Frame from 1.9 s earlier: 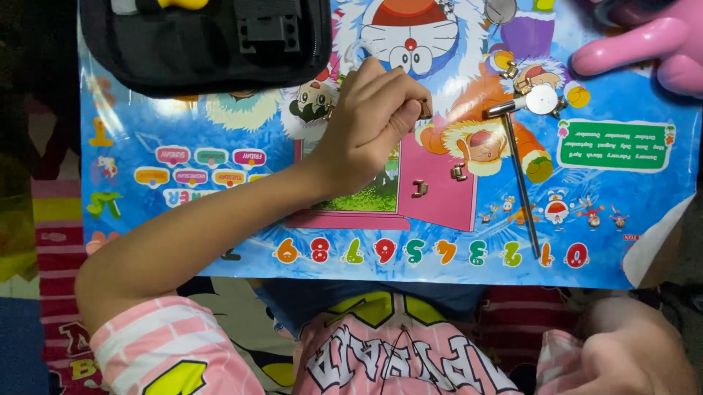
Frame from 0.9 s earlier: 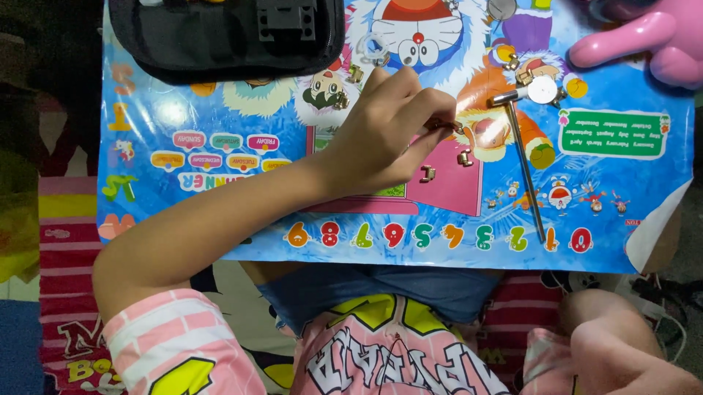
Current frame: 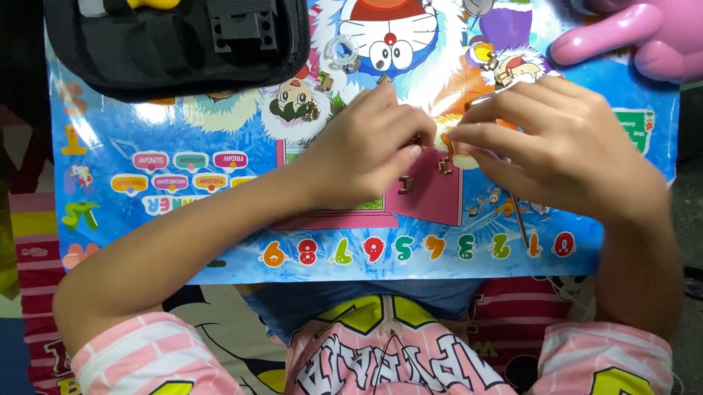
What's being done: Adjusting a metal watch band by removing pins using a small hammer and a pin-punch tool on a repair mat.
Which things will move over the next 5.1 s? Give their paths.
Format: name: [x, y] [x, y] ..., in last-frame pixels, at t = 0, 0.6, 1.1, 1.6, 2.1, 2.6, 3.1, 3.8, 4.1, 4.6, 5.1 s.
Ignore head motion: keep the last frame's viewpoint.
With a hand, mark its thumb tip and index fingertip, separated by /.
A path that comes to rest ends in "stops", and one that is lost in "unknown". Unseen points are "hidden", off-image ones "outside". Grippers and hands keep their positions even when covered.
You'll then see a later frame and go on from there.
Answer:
small metal hammer: [515, 206] [515, 206] [504, 167] [475, 183] [479, 163] [479, 158] [463, 174] [466, 172] [463, 172] [506, 148] [472, 176]
gold watch with metal band: [415, 140] [411, 132] [409, 128] [408, 125] [407, 131] stops
left hand: [417, 150]/[422, 143] [410, 136]/[421, 126] [415, 124]/[408, 144] [406, 127]/[403, 128] [404, 134]/[409, 127] [408, 128]/[399, 131] [409, 128]/[401, 131] [404, 126]/[395, 132] [404, 126]/[395, 132] [407, 128]/[397, 131] [408, 131]/[400, 130]
right hand: [471, 141]/[456, 129] [512, 134]/[509, 128] [513, 201]/[522, 208] [510, 211]/[495, 229] [506, 198]/[495, 204] [495, 206]/[478, 205] [488, 211]/[474, 205] [492, 209]/[486, 228] [496, 211]/[492, 234] [515, 195]/[506, 225] [510, 191]/[508, 227]

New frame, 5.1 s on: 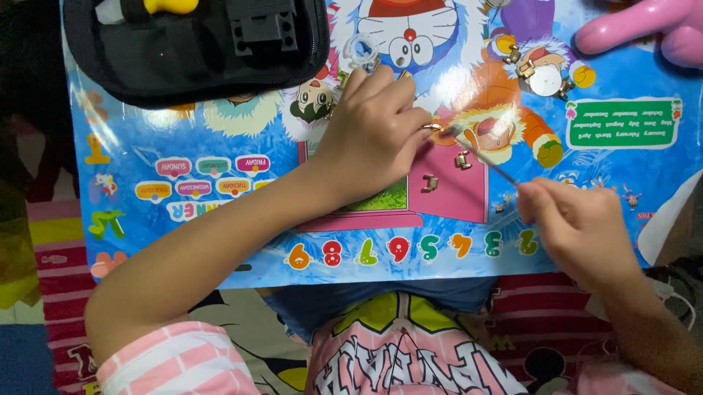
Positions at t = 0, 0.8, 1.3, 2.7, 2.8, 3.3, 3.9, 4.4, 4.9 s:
small metal hammer: [494, 167] [465, 114] stops
gold watch with metal band: [429, 127] [429, 128] [437, 133] [442, 147] [444, 147] [437, 132] [392, 92] [386, 76] [357, 43]
left hand: [429, 123]/[421, 122] [441, 132]/[433, 124] [442, 131]/[434, 130] [429, 119]/[423, 134] [425, 120]/[420, 137] [448, 134]/[437, 127] [417, 84]/[409, 92] [401, 74]/[401, 78] [359, 49]/[365, 41]
right hand: [536, 180]/[533, 218] [449, 131]/[456, 127] [457, 127]/[463, 134] [450, 146]/[455, 146] [451, 146]/[456, 150] [478, 132]/[487, 131] [443, 155]/[441, 149] [450, 139]/[450, 152] [513, 111]/[513, 120]

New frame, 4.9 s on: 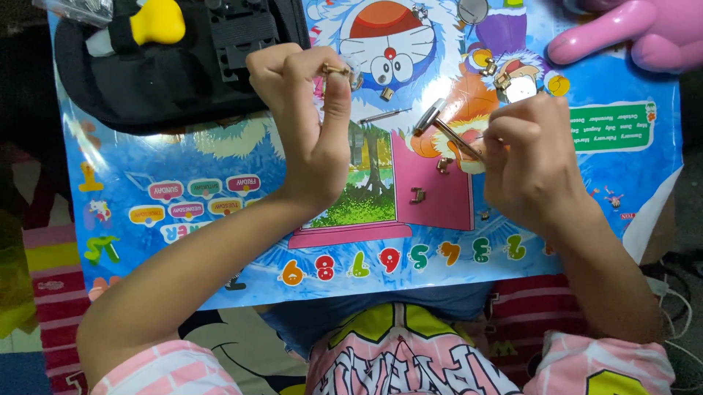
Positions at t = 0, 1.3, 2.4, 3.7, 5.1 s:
gold watch with metal band: [337, 71] [369, 82] [371, 89] [431, 148] [422, 182]
gold band link: [444, 165] [444, 165] [444, 165] hidden [446, 185]
left hand: [338, 78]/[345, 69] [373, 88]/[376, 94] [367, 96]/[382, 95] [430, 144]/[440, 137] [454, 203]/[443, 184]
right hand: [491, 126]/[492, 135] [442, 42]/[436, 46] [458, 138]/[463, 137] [450, 159]/[446, 163] [461, 175]/[447, 176]

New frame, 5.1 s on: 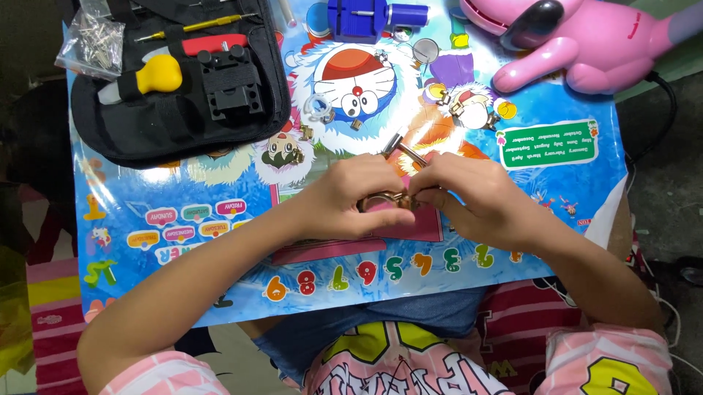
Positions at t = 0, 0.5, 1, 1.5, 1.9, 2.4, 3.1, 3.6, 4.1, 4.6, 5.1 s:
gold watch with metal band: [387, 199] [376, 173] [375, 173] [385, 173] [382, 176] [379, 179] [378, 182] [375, 184] [376, 186] [387, 198] [400, 198]
gold band link: [409, 201] [405, 173] [406, 173] [407, 173] [404, 173] [402, 174] [398, 179] [401, 183] [400, 184] [406, 193] hidden
left hand: [414, 215]/[404, 199] [398, 173]/[404, 177] [399, 172]/[407, 175] [395, 170]/[405, 176] [397, 174]/[404, 177] [398, 181]/[404, 180] [400, 185]/[398, 186] [400, 188]/[396, 189] [399, 190]/[394, 189] [392, 194]/[386, 200] [385, 200]/[373, 208]
right hand: [421, 191]/[408, 193] [419, 187]/[414, 175] [436, 157]/[416, 166] [418, 170]/[408, 163] [415, 171]/[407, 168] [411, 169]/[404, 168] [418, 169]/[407, 170] [403, 81]/[401, 76] [390, 80]/[397, 83] [428, 196]/[437, 196] [418, 193]/[438, 203]

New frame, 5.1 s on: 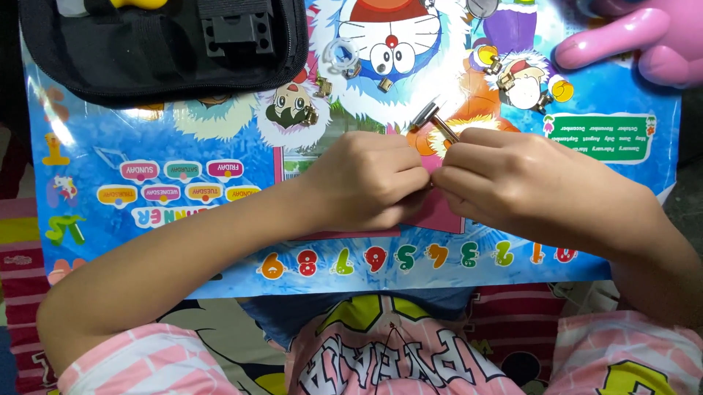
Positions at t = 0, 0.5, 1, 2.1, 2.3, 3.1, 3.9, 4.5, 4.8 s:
gold watch with metal band: [428, 183] hidden hidden [400, 168] [401, 168] [393, 156] [399, 159] [399, 157] [399, 152]
left hand: [409, 182]/[395, 189] [413, 181]/[396, 188] [422, 183]/[395, 185] [423, 168]/[416, 169] [427, 165]/[417, 171] [425, 165]/[427, 167] [424, 167]/[436, 160] [426, 164]/[425, 159] [424, 157]/[428, 151]
right hand: [452, 180]/[474, 196] [451, 178]/[473, 197] [436, 179]/[463, 205] [429, 158]/[433, 157] [433, 151]/[434, 155] [429, 164]/[428, 146] [433, 163]/[436, 145] [434, 165]/[435, 149] [429, 158]/[435, 148]

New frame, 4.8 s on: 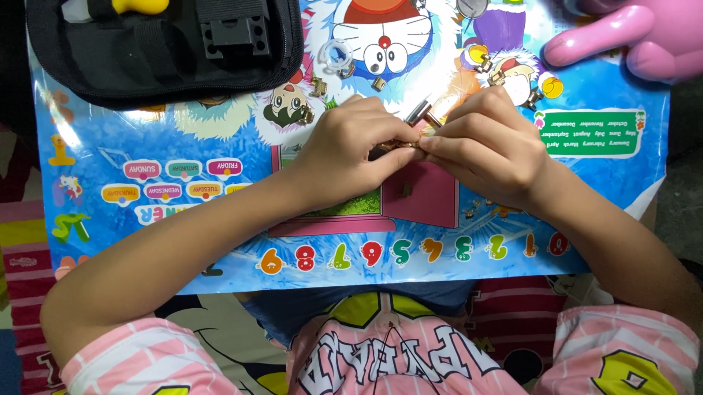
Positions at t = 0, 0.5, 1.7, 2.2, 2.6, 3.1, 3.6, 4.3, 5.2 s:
small metal hammer: [433, 122] [433, 122] [492, 153] [479, 153] [451, 125] stops
left hand: [417, 151]/[421, 144] [412, 139]/[409, 145] [417, 151]/[409, 151] [404, 149]/[411, 152] [415, 152]/[424, 146] [408, 148]/[417, 142] [405, 148]/[413, 143] [413, 152]/[414, 145] [418, 165]/[411, 146]
right hand: [422, 151]/[427, 141] [416, 162]/[419, 135] [508, 187]/[506, 180] [498, 168]/[503, 162] [443, 149]/[448, 145] [418, 145]/[428, 144] [423, 145]/[424, 142] [427, 152]/[420, 148] [425, 147]/[417, 151]

